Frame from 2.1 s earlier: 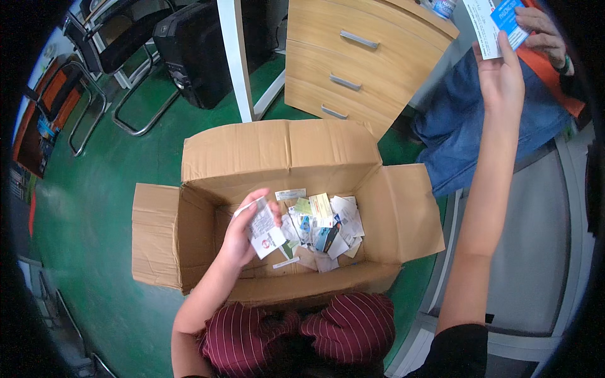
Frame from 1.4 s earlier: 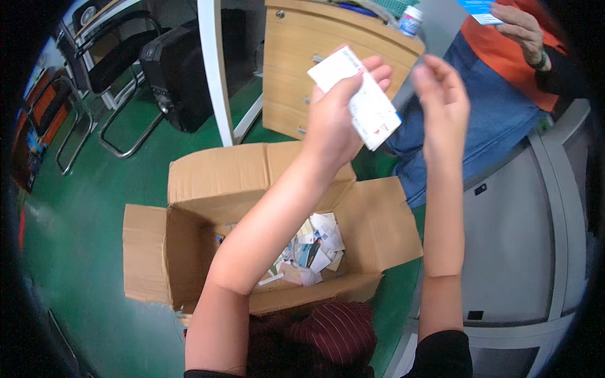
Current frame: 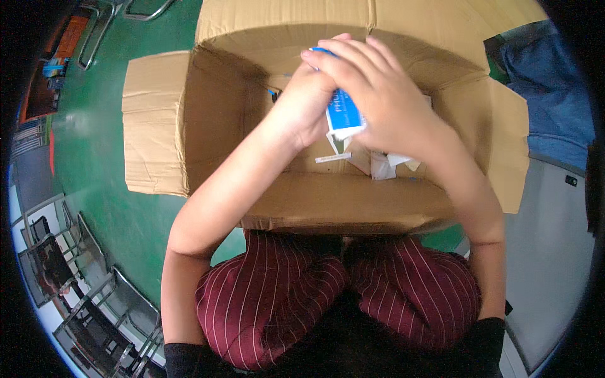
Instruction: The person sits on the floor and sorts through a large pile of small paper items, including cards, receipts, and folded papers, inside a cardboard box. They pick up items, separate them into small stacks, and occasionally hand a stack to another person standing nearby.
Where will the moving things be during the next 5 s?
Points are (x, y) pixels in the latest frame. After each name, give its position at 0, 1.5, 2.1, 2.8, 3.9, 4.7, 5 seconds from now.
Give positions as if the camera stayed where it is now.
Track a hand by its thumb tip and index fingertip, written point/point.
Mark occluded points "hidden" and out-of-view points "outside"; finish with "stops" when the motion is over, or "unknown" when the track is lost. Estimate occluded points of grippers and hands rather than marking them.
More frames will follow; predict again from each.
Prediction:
stack of business cards: (340, 102) (299, 127) (313, 155) (315, 151) (317, 151) (319, 146) (317, 122)
pale business card with green logo: hidden hidden hidden hidden hidden (406, 102) (404, 116)
left hand: (358, 66)/(357, 45) (304, 104)/(325, 103) (319, 137)/(329, 131) (324, 132)/(338, 126) (323, 131)/(338, 124) (325, 122)/(337, 120) (325, 101)/(333, 100)
right hand: (342, 112)/(312, 57) (306, 135)/(317, 91) (334, 154)/(334, 89) (398, 118)/(405, 103) (370, 112)/(374, 83) (400, 91)/(397, 86) (401, 102)/(388, 98)

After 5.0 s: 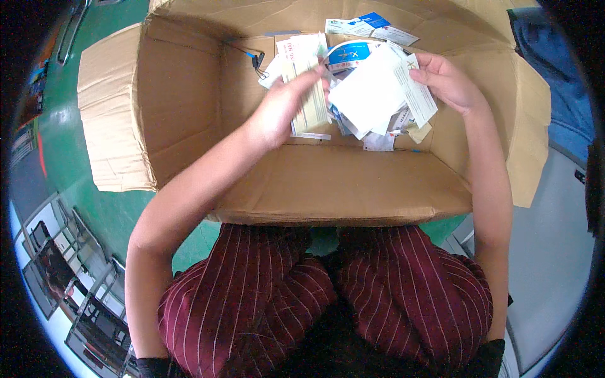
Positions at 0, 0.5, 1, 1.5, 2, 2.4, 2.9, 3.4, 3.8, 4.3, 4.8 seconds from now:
stack of business cards: (306, 94) (289, 82) (318, 101) (301, 88) (296, 106) (304, 110) (303, 108) (328, 46) (331, 29) (298, 36) (325, 71)
pale business card with green logo: (414, 90) (413, 76) (365, 89) (301, 88) (296, 106) (304, 110) (303, 108) hidden hidden hidden hidden
bunch of cards with orange stripe and QR code: hidden hidden hidden hidden hidden (392, 116) (402, 98) (359, 50) (357, 30) (318, 32) (328, 56)
left hand: (315, 69)/(325, 68) (304, 63)/(311, 65) (313, 65)/(341, 71) (312, 78)/(326, 55) (306, 95)/(324, 69) (316, 99)/(332, 75) (316, 97)/(330, 76) (363, 49)/(336, 5) (380, 91)/outside (340, 81)/(350, 45) (281, 29)/(341, 18)
right hand: (410, 72)/(394, 66) (406, 66)/(402, 60) (379, 59)/(371, 62) (403, 100)/(386, 95) (400, 114)/(376, 99) (402, 117)/(379, 97) (407, 99)/(404, 77) (379, 55)/(358, 36) (380, 33)/(344, 26) (332, 56)/(318, 56) (339, 65)/outside

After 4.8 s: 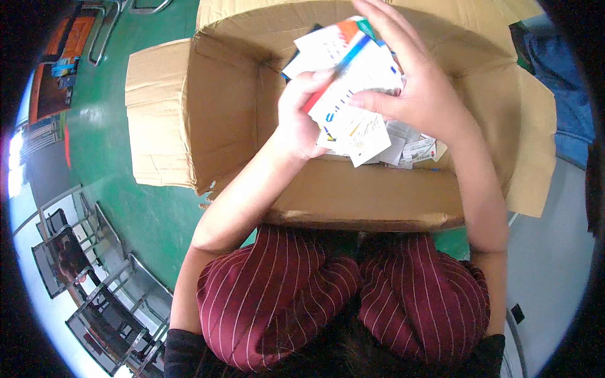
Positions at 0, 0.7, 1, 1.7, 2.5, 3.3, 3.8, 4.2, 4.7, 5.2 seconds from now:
stack of business cards: (348, 94) (365, 136) (373, 142) (337, 146) (278, 132) (308, 125) (312, 119) (325, 107) (309, 110) (312, 97)
bunch of cards with orange stripe and QR code: (350, 83) (379, 64) (377, 69) (396, 114) (356, 133) (319, 127) (329, 120) (342, 100) (317, 104) (325, 92)
left hand: (314, 61)/(361, 49) (356, 99)/(389, 80) (362, 111)/(392, 84) (341, 71)/(383, 94) (330, 175)/(310, 110) (257, 88)/(292, 62) (225, 94)/(264, 71) (255, 95)/(293, 58) (232, 96)/(288, 68) (313, 93)/(293, 55)
right hand: (358, 90)/(367, 8) (386, 47)/(387, 29) (390, 53)/(389, 35) (401, 84)/(385, 71) (379, 105)/(364, 101) (348, 101)/(352, 74) (359, 97)/(345, 96) (377, 98)/(359, 94) (353, 106)/(343, 108) (354, 100)/(351, 99)

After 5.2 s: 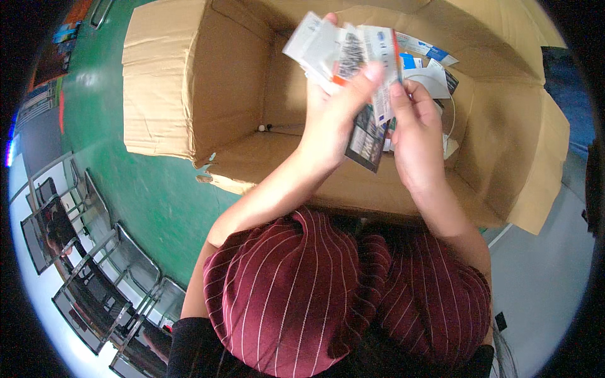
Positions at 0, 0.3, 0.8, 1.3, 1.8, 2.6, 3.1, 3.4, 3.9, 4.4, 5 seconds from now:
stack of business cards: (350, 74) (332, 79) (335, 80) (334, 86) (328, 72) hidden hidden hidden hidden (382, 52) (358, 74)
bunch of cards with orange stripe and QR code: (367, 71) (341, 82) (346, 81) (337, 75) (327, 59) hidden hidden hidden hidden hidden hidden
left hand: (363, 69)/(334, 24) (254, 71)/(332, 29) (353, 57)/(333, 21) (331, 66)/(362, 28) (306, 16)/outside unknown
right hand: (394, 86)/(387, 84) (369, 97)/(386, 69) (369, 136)/(406, 68) (369, 171)/(351, 159) (395, 195)/(366, 117) unknown

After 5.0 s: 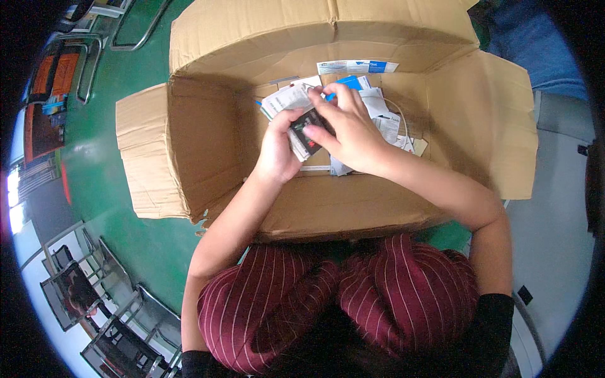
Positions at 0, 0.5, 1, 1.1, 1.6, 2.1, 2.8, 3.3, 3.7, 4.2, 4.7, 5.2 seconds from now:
stack of business cards: (295, 118) (279, 127) (270, 132) (264, 133) (278, 133) (279, 128) (296, 122) (256, 136) (254, 134) (272, 140) (290, 125) (274, 130)
black business card: (310, 131) (291, 142) (285, 145) (281, 144) (290, 148) (292, 142) hidden hidden hidden hidden hidden hidden
purple and white business card: hidden hidden hidden hidden (359, 92) (372, 77) (296, 115) (257, 131) (256, 130) (274, 135) hidden hidden
blue picture card with yellow border: hidden hidden hidden hidden hidden hidden hidden hidden (370, 123) (362, 109) (290, 122) (276, 127)
left hand: (296, 108)/(314, 92) (283, 127)/(286, 91) (279, 131)/(266, 95) (274, 132)/(262, 98) (286, 128)/(285, 100) (290, 120)/(288, 97) (292, 104)/(322, 98) (253, 128)/(264, 89) (258, 122)/(254, 91) (275, 114)/(275, 98) (289, 105)/(298, 82) (272, 104)/(277, 96)
right hand: (310, 130)/(314, 94) (365, 115)/(364, 102) (354, 122)/(344, 114) (346, 126)/(337, 120) (375, 99)/(360, 79) (385, 78)/(377, 69) (308, 87)/(297, 68) (365, 133)/(360, 121) (388, 132)/(386, 124) (365, 112)/(365, 103) (329, 97)/(336, 90) (352, 136)/(347, 127)

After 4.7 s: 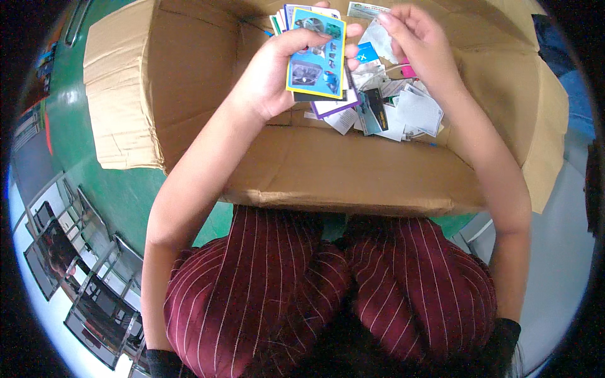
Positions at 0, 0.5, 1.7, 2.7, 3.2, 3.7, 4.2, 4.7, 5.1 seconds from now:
stack of business cards: (316, 59) (293, 60) (298, 54) (322, 70) (318, 70) (321, 75) (322, 68) hidden hidden
blue picture card with yellow border: (317, 54) (297, 57) hidden hidden hidden hidden hidden hidden hidden
white card with QR code: (342, 121) (342, 121) (372, 49) (329, 87) (325, 85) (327, 94) (326, 86) hidden hidden
black and teal card: (372, 111) (372, 111) hidden (323, 40) (319, 38) (324, 42) (322, 34) hidden hidden
blue and white plastic packet: hidden hidden hidden hidden hidden (392, 69) (446, 53) (561, 162) hidden
left hand: (324, 31)/(336, 10) (301, 25)/(307, 19) (292, 14)/(307, 8) (335, 54)/(337, 45) (329, 49)/(334, 48) (334, 61)/(341, 53) (328, 55)/(350, 48) unknown
right hand: (367, 39)/(375, 35) (376, 91)/(371, 80) (352, 40)/(351, 30) (423, 84)/(423, 69) (441, 50)/(449, 37) (417, 80)/(413, 57) (461, 38)/(466, 22) (573, 130)/(549, 102) unknown

